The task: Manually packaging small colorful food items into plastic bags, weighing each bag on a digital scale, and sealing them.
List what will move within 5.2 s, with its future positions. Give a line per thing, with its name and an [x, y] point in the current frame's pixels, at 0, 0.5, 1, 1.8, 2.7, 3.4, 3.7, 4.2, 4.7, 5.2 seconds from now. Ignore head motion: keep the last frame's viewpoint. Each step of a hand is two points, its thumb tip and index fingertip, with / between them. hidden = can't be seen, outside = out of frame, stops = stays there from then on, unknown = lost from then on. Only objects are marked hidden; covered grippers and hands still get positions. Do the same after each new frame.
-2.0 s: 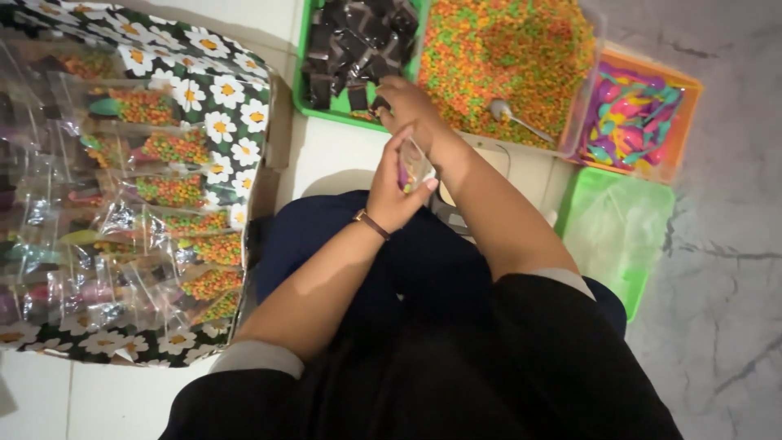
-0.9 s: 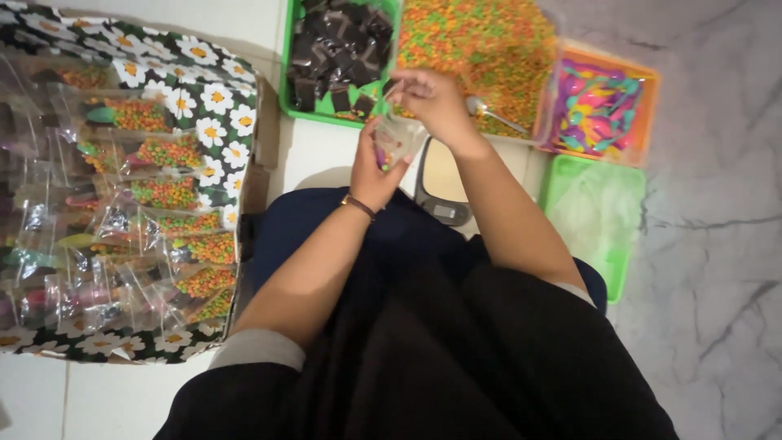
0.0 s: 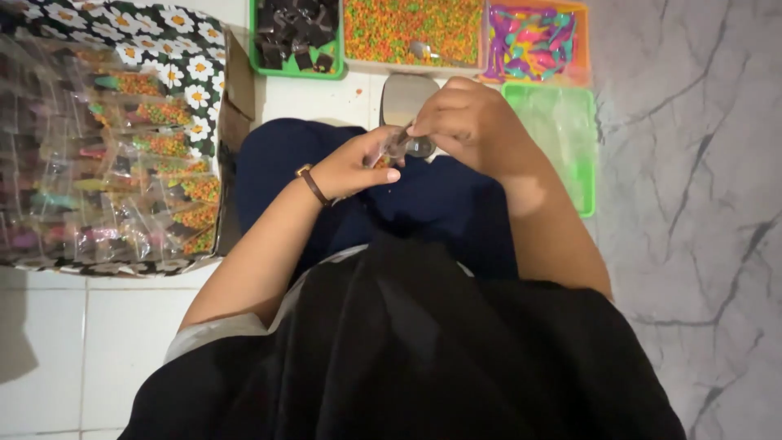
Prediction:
clear zip bag of colorful cereal: [391, 152] [382, 219] [387, 211] [406, 187] [404, 191] [405, 202] [405, 201] [404, 201] [415, 193] [335, 159]
dark chocolate sachet: [414, 144] [401, 203] [397, 198] [411, 185] [406, 188] [410, 196] [409, 197] [412, 196] [415, 189] [310, 147]
left hand: [393, 177]/[408, 141] [403, 215]/[427, 207] [396, 206]/[427, 200] [403, 182]/[402, 167] [396, 174]/[396, 169] [407, 182]/[404, 177] [407, 184]/[405, 178] [406, 188]/[405, 180] [407, 184]/[405, 176] [309, 148]/[299, 132]
right hand: [429, 140]/[416, 134] [422, 199]/[410, 195] [428, 205]/[399, 192] [428, 183]/[425, 159] [419, 182]/[423, 176] [422, 187]/[425, 181] [420, 186]/[424, 182] [420, 185]/[424, 182] [419, 174]/[423, 162] [370, 179]/[381, 114]

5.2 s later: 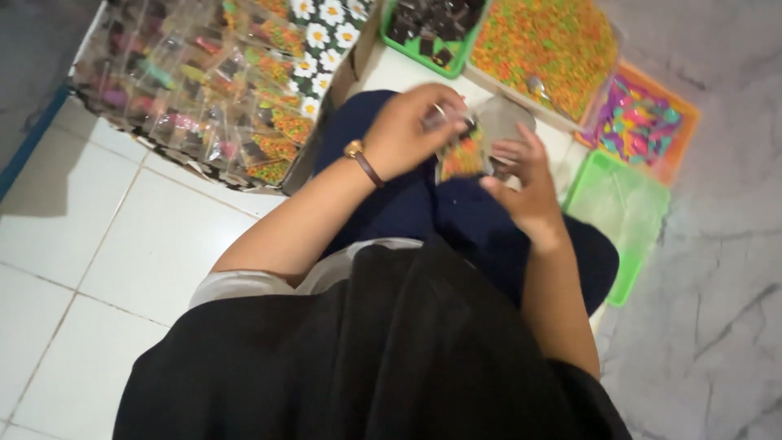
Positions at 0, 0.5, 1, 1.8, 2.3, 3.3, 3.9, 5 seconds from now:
clear zip bag of colorful cereal: [459, 147] [275, 33] [258, 25] stops
clear zip bag: hidden hidden hidden hidden hidden [581, 223] [631, 230] [519, 215]
left hand: [460, 127]/[460, 109] [259, 24]/outside [299, 96]/[309, 63] [284, 102]/[271, 62] [379, 104]/[364, 94] [388, 96]/[372, 91] [390, 104]/[381, 82] [516, 246]/[552, 194]
right hand: [480, 180]/[521, 127] [595, 177]/[602, 166] [599, 187]/[595, 181] [622, 202]/[615, 196] [595, 252]/[588, 252] [573, 229]/[574, 227] [655, 240]/[646, 236] [516, 211]/[512, 212]

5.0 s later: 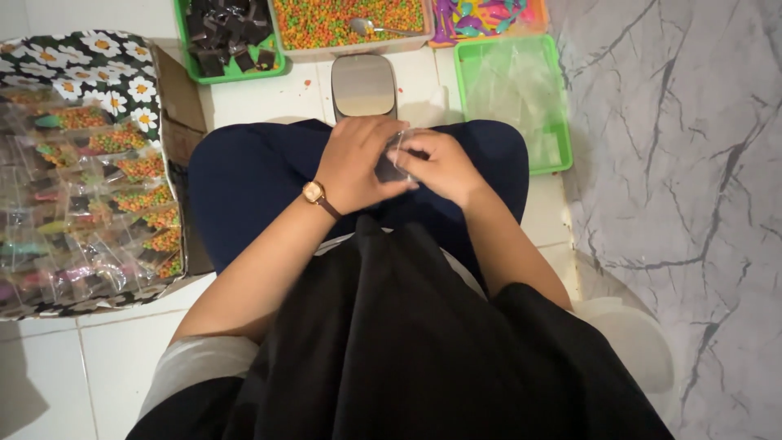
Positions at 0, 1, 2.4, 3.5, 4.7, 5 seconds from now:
clear zip bag: [397, 159] [389, 131] [351, 50] [343, 21] outside outside
left hand: [413, 187]/[405, 123] [391, 159]/[395, 98] [363, 73]/[339, 25] [353, 39]/outside [328, 7]/outside [325, 14]/outside
right hand: [393, 157]/[393, 159] [387, 138]/[393, 126] [442, 54]/[440, 35] outside [405, 20]/[407, 19] [402, 22]/[404, 25]

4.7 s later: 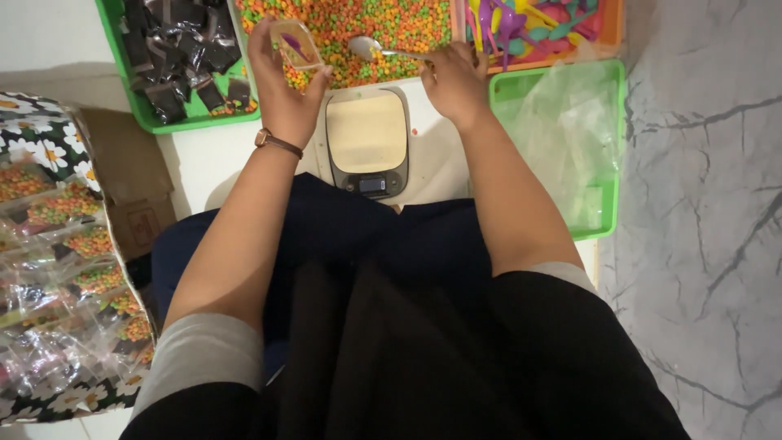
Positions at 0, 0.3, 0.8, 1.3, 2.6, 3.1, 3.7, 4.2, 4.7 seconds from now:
clear zip bag: [295, 48] [292, 51] [227, 59] [239, 78] [330, 65] [346, 57] [339, 57] [344, 65] [345, 64]
small purple plastic spoon: [293, 44] [295, 51] [220, 53] [240, 73] [330, 65] [347, 55] [339, 56] [343, 61] [344, 61]
metal spoon: [382, 51] [384, 55] [364, 43] [375, 44] [430, 54] [409, 30] [458, 20] [418, 70] [401, 37]
left hand: [325, 70]/[269, 22] [322, 73]/[270, 30] [267, 78]/[186, 44] [277, 92]/[208, 63] [354, 84]/[312, 46] [370, 78]/[338, 37] [364, 75]/[324, 33] [363, 81]/[328, 41] [367, 83]/[327, 41]
right hand: [425, 67]/[428, 62] [421, 62]/[423, 64] [396, 56]/[379, 43] [399, 74]/[387, 55] [467, 58]/[458, 46] [465, 40]/[457, 25] [476, 33]/[472, 16] [458, 63]/[448, 57] [468, 37]/[459, 30]

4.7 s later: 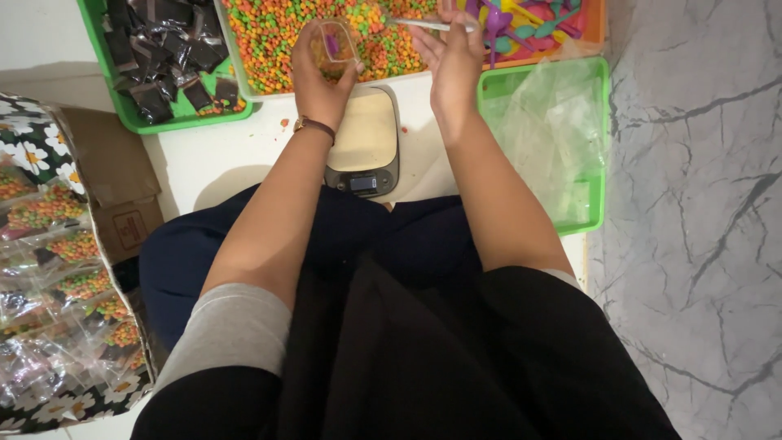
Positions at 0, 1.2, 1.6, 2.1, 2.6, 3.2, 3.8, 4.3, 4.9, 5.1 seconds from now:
metal spoon: [390, 20] [409, 39] [385, 24] [375, 14] [444, 35] [390, 44] [377, 15] [418, 39] [389, 38] [393, 17]
right hand: [458, 19]/[449, 12] [444, 42]/[432, 31] [440, 31]/[435, 23] [423, 23]/[415, 6] [466, 31]/[456, 26] [443, 45]/[433, 36] [419, 28]/[410, 13] [454, 40]/[445, 31] [441, 44]/[433, 34] [454, 28]/[447, 20]

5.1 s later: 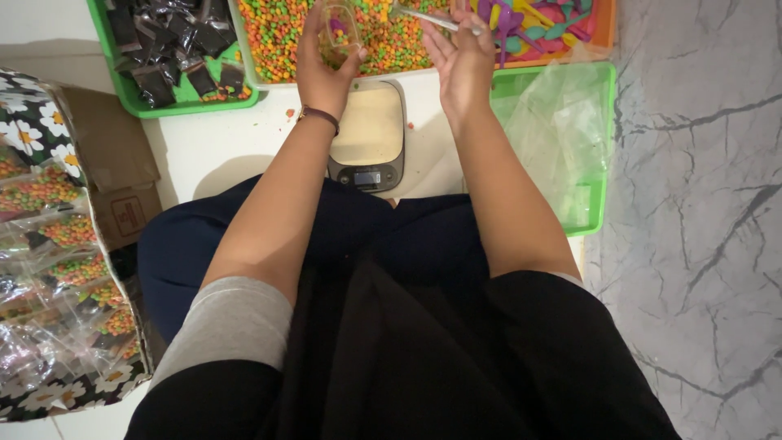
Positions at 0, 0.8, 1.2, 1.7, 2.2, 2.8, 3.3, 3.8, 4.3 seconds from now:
clear zip bag: [338, 32] [339, 29] [342, 33] [340, 31] [339, 31] [333, 20] [360, 96] [374, 129] [377, 131]
metal spoon: [403, 10] [416, 20] [383, 36] [395, 4] [395, 5] [412, 42] [427, 97] stops
left hand: [362, 54]/[318, 7] [361, 52]/[320, 6] [363, 55]/[319, 7] [364, 54]/[321, 5] [363, 55]/[317, 3] [360, 37]/outside [394, 136]/[340, 55] [332, 164]/[258, 111] [242, 159]/[226, 134]
right hand: [466, 24]/[458, 15] [450, 34]/[442, 20] [429, 48]/[419, 35] [451, 24]/[440, 12] [443, 23]/[436, 10] [443, 51]/[434, 46] [362, 111]/[374, 115] [401, 126]/[405, 120] [426, 113]/[414, 112]

